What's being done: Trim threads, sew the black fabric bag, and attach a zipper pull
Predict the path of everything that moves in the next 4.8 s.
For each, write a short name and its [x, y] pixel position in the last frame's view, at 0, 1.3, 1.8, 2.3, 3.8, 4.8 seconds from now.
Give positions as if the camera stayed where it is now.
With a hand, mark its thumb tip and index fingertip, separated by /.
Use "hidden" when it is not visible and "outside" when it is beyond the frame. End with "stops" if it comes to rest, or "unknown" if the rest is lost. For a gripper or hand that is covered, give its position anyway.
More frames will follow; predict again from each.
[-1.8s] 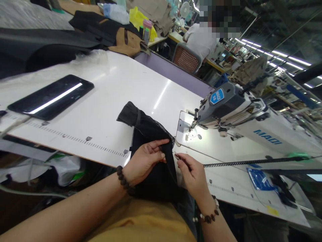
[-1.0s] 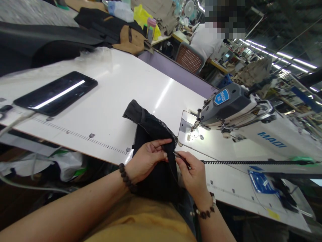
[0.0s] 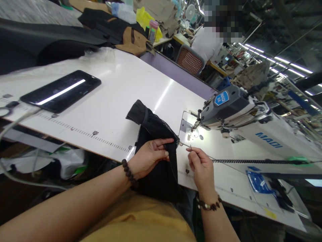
black fabric bag: [155, 149] [160, 143] stops
pink thread snips: [194, 153] [188, 156] [188, 155] [189, 156] [191, 153] [201, 153]
left hand: [172, 154]/[174, 141] [176, 142]/[177, 140] [177, 143]/[178, 141] [178, 147]/[179, 141] stops
right hand: [190, 152]/[185, 150] [190, 157]/[187, 152] [190, 157]/[187, 152] [191, 157]/[188, 152] [186, 150]/[184, 149] [196, 150]/[194, 154]

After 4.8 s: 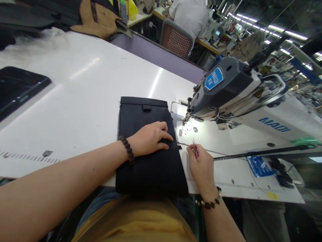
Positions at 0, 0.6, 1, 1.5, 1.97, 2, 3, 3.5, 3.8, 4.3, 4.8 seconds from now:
pink thread snips: [196, 150] [185, 156] [184, 155] [186, 154] [185, 154] [185, 154] [187, 153] [187, 153] [187, 153] [186, 149] [190, 153]
right hand: [189, 148]/[188, 152] [185, 156]/[185, 155] [185, 155]/[184, 154] [186, 155]/[184, 153] [184, 155]/[183, 154] [184, 155]/[183, 153] [185, 155]/[185, 152] [187, 154]/[186, 151] [186, 154]/[185, 151] [190, 149]/[187, 148] [187, 153]/[189, 152]

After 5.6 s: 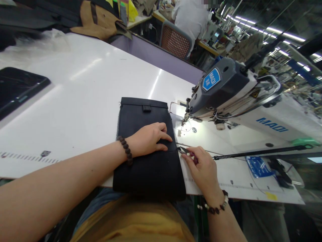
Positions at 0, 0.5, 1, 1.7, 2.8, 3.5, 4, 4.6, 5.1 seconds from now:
pink thread snips: [188, 153] [188, 153] [199, 149] [167, 176] [178, 161] [179, 161] [192, 156] [182, 158] [180, 158]
left hand: [167, 148]/[171, 141] [167, 148]/[171, 141] [167, 149]/[172, 141] [174, 137]/[161, 148] [165, 146]/[152, 145] [167, 146]/[154, 147] [168, 145]/[154, 145] stops
right hand: [185, 153]/[186, 153] [183, 153]/[185, 153] [192, 150]/[193, 148] [177, 173]/[169, 176] [166, 159]/[165, 164] [169, 162]/[169, 168] [181, 154]/[179, 160] [179, 158]/[178, 150] [176, 154]/[171, 156]

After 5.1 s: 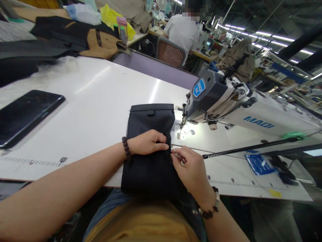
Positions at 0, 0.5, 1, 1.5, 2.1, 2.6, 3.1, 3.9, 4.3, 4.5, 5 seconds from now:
pink thread snips: [179, 157] [180, 151] [184, 144] [182, 150] [196, 152] [188, 156] [180, 156] [212, 147] [214, 154] [222, 156] [222, 156]
left hand: [170, 147]/[157, 148] [169, 147]/[158, 149] [169, 148]/[158, 149] [169, 148]/[158, 149] [170, 148]/[158, 150] [170, 147]/[159, 150] [170, 147]/[159, 151] [170, 145]/[171, 151] [168, 153]/[175, 150] [169, 156]/[177, 149] [169, 157]/[176, 144]
right hand: [175, 154]/[171, 156] [175, 154]/[174, 158] [175, 150]/[178, 153] [175, 153]/[175, 157] [185, 155]/[185, 155] [182, 156]/[178, 149] [176, 156]/[173, 154] [206, 147]/[206, 144] [210, 155]/[209, 147] [191, 164]/[184, 153] [188, 160]/[183, 149]

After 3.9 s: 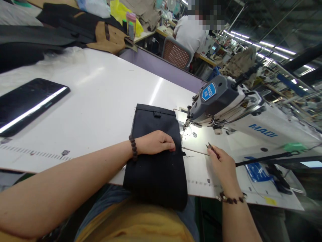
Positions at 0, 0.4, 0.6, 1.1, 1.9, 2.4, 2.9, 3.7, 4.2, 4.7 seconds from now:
black fabric bag: [155, 154] [156, 154] [155, 153] [155, 152] [162, 146] [165, 140] [163, 138] [162, 136] stops
pink thread snips: [214, 151] [215, 158] [223, 160] [223, 160] [230, 151] [234, 146] [233, 151] stops
left hand: [174, 146]/[174, 152] [171, 154]/[178, 151] [171, 157]/[179, 150] [171, 158]/[179, 146] [179, 146]/[181, 135] [182, 137]/[183, 130] [181, 133]/[182, 127] stops
right hand: [208, 151]/[207, 148] [211, 159]/[210, 151] [193, 166]/[187, 155] [190, 162]/[186, 151] [218, 157]/[217, 148] [226, 150]/[222, 144] [194, 139]/[186, 134] [193, 141]/[185, 133] [194, 139]/[187, 132] [194, 131]/[188, 129]

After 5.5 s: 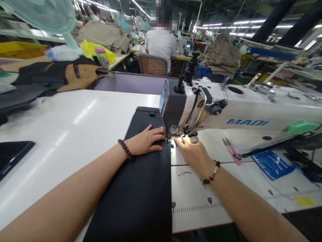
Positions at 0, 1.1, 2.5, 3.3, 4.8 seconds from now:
black fabric bag: [143, 161] [144, 159] [145, 158] [147, 160] [171, 178]
left hand: [162, 148]/[166, 139] [161, 150]/[167, 146] [161, 146]/[167, 142] [163, 148]/[168, 142] [163, 177]/[159, 162]
right hand: [185, 145]/[176, 140] [181, 150]/[173, 148] [182, 150]/[174, 144] [182, 149]/[173, 142] [204, 237]/[196, 213]

